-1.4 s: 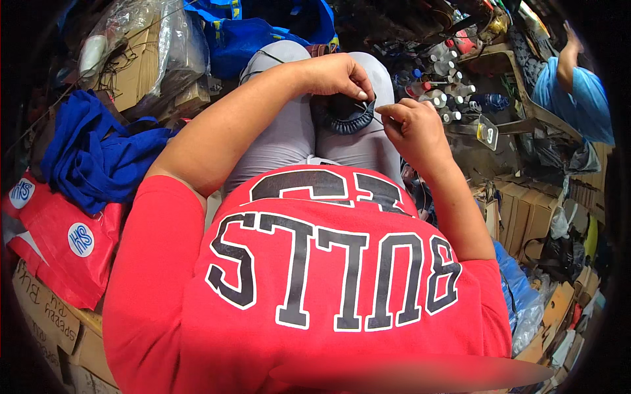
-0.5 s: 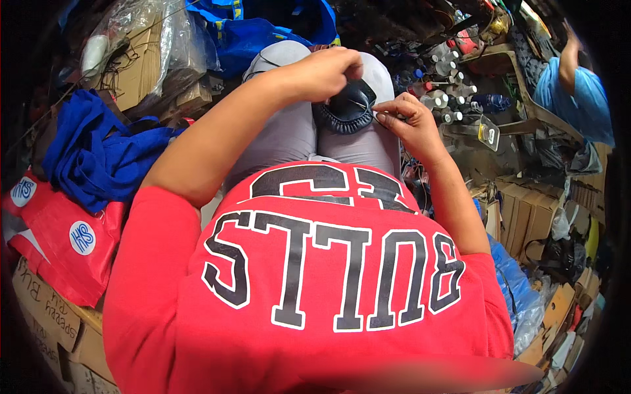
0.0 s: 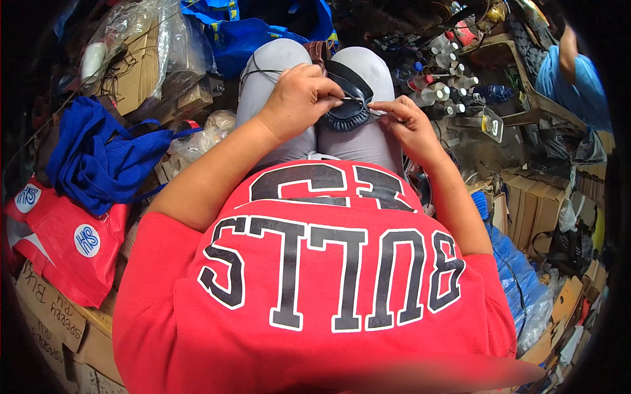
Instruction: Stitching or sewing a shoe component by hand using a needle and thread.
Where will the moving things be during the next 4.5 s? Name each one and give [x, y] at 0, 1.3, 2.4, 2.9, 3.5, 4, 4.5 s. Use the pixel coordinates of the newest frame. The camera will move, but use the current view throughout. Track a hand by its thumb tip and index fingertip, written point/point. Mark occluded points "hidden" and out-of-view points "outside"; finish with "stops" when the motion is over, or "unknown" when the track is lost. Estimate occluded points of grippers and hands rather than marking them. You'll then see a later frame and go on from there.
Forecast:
black and brown leather shoe upper: [348, 101] [347, 105] [349, 104] [352, 103] [339, 92] stops
long black thread: [261, 71] [266, 70] [270, 70] [269, 70] [293, 76] [294, 89] [284, 67]
steel sewing needle: [368, 106] [364, 102] [353, 99] hidden hidden hidden hidden
steel sewing needle: [349, 98] [354, 102] [383, 103] [388, 104] hidden hidden hidden
left hand: [330, 98]/[339, 95] [339, 102]/[350, 96] [339, 98]/[340, 95] [346, 95]/[347, 94] [226, 75]/[227, 74] [254, 93]/[248, 94] unknown
right hand: [382, 121]/[372, 106] [377, 109]/[368, 99] [384, 108]/[389, 108] [414, 82]/[414, 78] [439, 120]/[436, 117] [459, 111]/[446, 118] [496, 209]/[498, 204]

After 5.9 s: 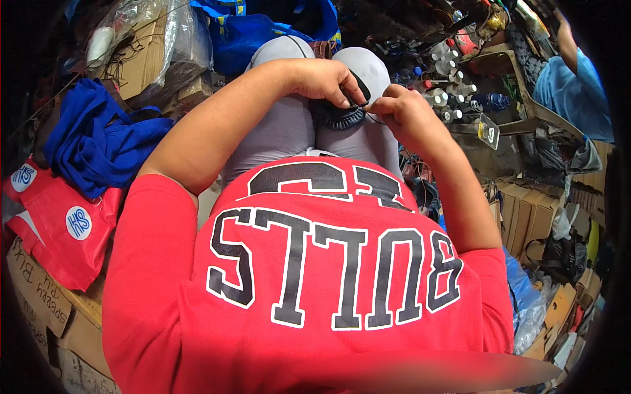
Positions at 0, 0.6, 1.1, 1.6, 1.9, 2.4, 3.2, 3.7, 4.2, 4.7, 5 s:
black and brown leather shoe upper: [342, 110] [343, 94] [343, 94] [343, 94] [343, 94] [339, 92] [346, 85] [348, 84] [341, 103] stops
long black thread: [377, 120] [270, 69] [358, 87] [380, 81] [310, 74] [274, 63] [281, 65] [285, 65] [280, 49] stops
steel sewing needle: [359, 106] hidden hidden hidden hidden hidden hidden [418, 108] [373, 108] [366, 103] [365, 100]
steel sewing needle: [369, 106] [332, 95] hidden hidden hidden hidden hidden hidden hidden hidden hidden
left hand: [348, 107]/[361, 104] [322, 100]/[327, 83] [340, 61]/[339, 62] [323, 30]/[321, 65] [275, 53]/[278, 49] [316, 119]/[321, 104] [340, 131]/[344, 113] [345, 118]/[344, 102] [360, 93]/[362, 90] [360, 93]/[366, 92] [354, 98]/[366, 95]
right hand: [384, 115]/[372, 111] [386, 105]/[380, 100] [380, 101]/[384, 91] [429, 76]/[425, 101] [427, 109]/[420, 104] [356, 98]/[361, 88] [375, 93]/[386, 99] [418, 120]/[424, 133] [389, 113]/[379, 103] [378, 114]/[373, 104] [384, 108]/[373, 101]

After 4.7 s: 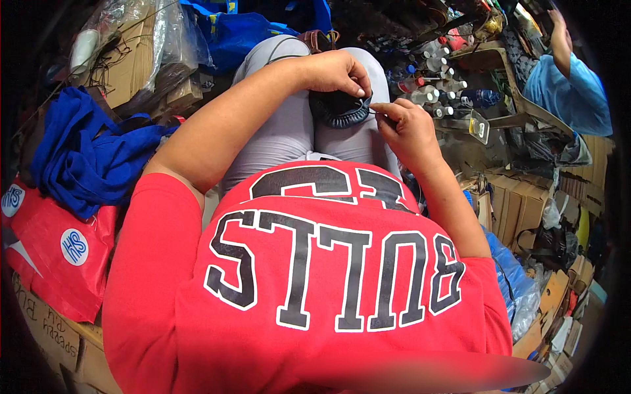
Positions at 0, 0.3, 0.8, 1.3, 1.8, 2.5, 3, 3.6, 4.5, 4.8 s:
black and brown leather shoe upper: [342, 107] [343, 108] [348, 108] [351, 96] [353, 98] [351, 109] [354, 104] [358, 100] [359, 101] [349, 90]
long black thread: [280, 49] [281, 48] [290, 47] [288, 58] [285, 58] [285, 59] [290, 60] [296, 60] [300, 59] [317, 85]
steel sewing needle: [369, 107] [367, 104] [369, 103] [365, 105] [364, 104] [364, 103] [360, 102] [356, 100] hidden hidden
steel sewing needle: hidden hidden hidden [349, 105] [359, 102] hidden hidden [382, 105] [383, 105] hidden
left hand: [361, 97]/[367, 95] [356, 102]/[367, 98] [361, 103]/[373, 99] [325, 98]/[342, 97] [340, 97]/[354, 96] [350, 98]/[361, 97] [356, 104]/[357, 97] [347, 100]/[350, 96] [355, 103]/[355, 98] [283, 80]/[284, 77]
right hand: [381, 118]/[376, 108] [386, 112]/[375, 105] [380, 115]/[375, 107] [381, 126]/[374, 111] [387, 115]/[373, 108] [382, 116]/[370, 103] [372, 109]/[371, 104] [389, 117]/[390, 112] [397, 111]/[398, 105] [412, 120]/[410, 120]

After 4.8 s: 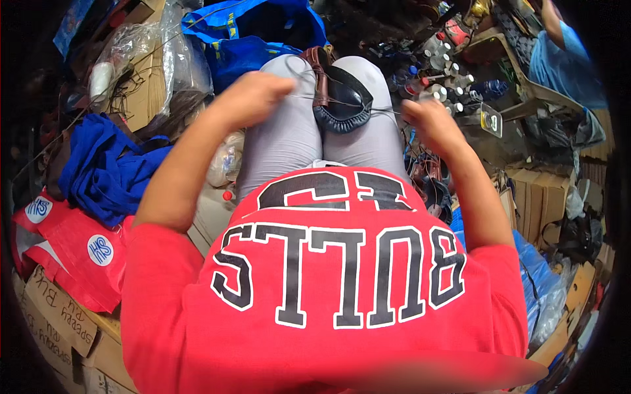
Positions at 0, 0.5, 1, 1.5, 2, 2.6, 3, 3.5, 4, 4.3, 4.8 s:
black and brown leather shoe upper: [342, 97] [342, 97] [342, 97] [343, 112] [343, 113] [344, 114] [342, 115] [338, 119] [338, 102] stops
long black thread: [314, 97] [317, 101] [288, 88] [379, 109] [272, 70] [271, 72] [272, 71] [269, 71] [336, 105] [377, 102] [285, 70]
steel sewing needle: hidden hidden hidden [363, 98] [361, 105] [364, 107] [361, 110] [356, 113] hidden hidden hidden
steel sewing needle: hidden hidden hidden [375, 99] [368, 108] [371, 110] [367, 112] [332, 109] [298, 108] hidden hidden
left hand: [281, 96]/[281, 93] [265, 78]/[264, 90] [58, 97]/[52, 93] [357, 98]/[359, 93] [359, 105]/[360, 102] [360, 106]/[363, 103] [353, 111]/[363, 107] [348, 110]/[360, 105] [297, 105]/[299, 91] [308, 43]/[333, 66] [260, 76]/[265, 66]
right hand: [413, 119]/[411, 119] [428, 92]/[415, 99] [501, 203]/[503, 201] [385, 105]/[380, 97] [373, 116]/[371, 110] [377, 117]/[374, 111] [378, 122]/[371, 114] [374, 120]/[366, 117] [379, 120]/[383, 114] [424, 76]/[411, 85] [427, 122]/[423, 109]

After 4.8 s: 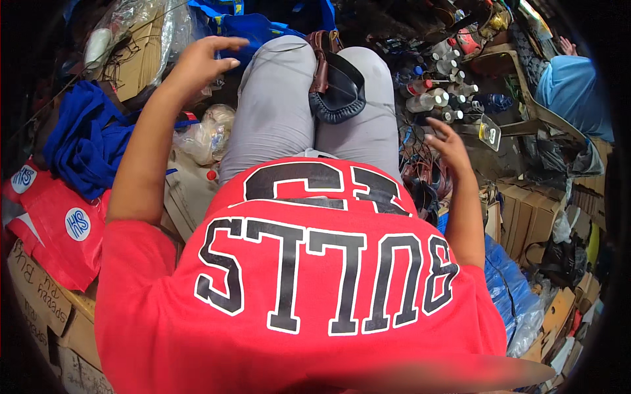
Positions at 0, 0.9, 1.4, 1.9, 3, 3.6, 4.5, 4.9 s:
black and brown leather shoe upper: [337, 87] [336, 79] [341, 80] [337, 105] [339, 101] [340, 103] [339, 86] [343, 86]
long black thread: [286, 51] [271, 67] [327, 97] [270, 58] [382, 120] [265, 52] [255, 69] [262, 67]
steel sewing needle: hidden hidden hidden hidden hidden hidden [328, 102] [348, 103]
left hand: [259, 54]/[265, 45] [315, 120]/[318, 106] [298, 101]/[291, 96] [361, 89]/[362, 82] [359, 92]/[365, 91] [353, 100]/[366, 96] [313, 98]/[323, 94] [331, 100]/[345, 98]
right hand: [426, 124]/[424, 111] [357, 101]/[373, 115] [364, 103]/[373, 104] [368, 108]/[382, 119] [383, 114]/[376, 105] [391, 108]/[375, 101] [382, 128]/[368, 111] [395, 119]/[370, 108]

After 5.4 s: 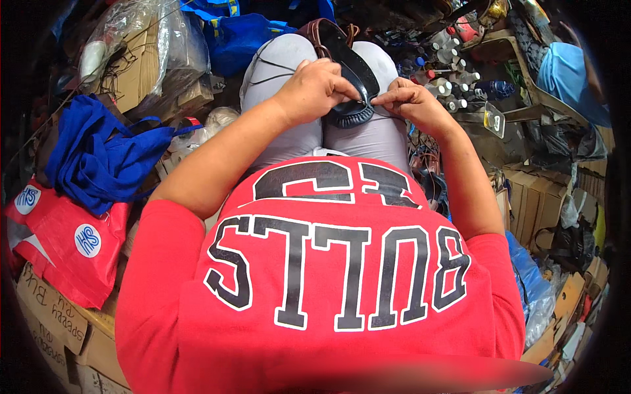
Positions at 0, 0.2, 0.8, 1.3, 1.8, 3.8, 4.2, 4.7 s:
black and brown leather shoe upper: [350, 87] [351, 99] [354, 86] [350, 84] [351, 83] [339, 74] [341, 92] [340, 96]
long black thread: [268, 69] [268, 69] [276, 69] [278, 71] [287, 71] [287, 63] [387, 109] [282, 49]
steel sewing needle: [360, 101] [364, 102] [374, 102] [383, 103] [386, 107] hidden [390, 93] [378, 102]
right hand: [397, 112]/[373, 102] [393, 110]/[372, 101] [374, 105]/[372, 101] [391, 118]/[391, 110] [407, 129]/[409, 126] [491, 195]/[492, 192] [399, 103]/[395, 95] [383, 107]/[379, 101]

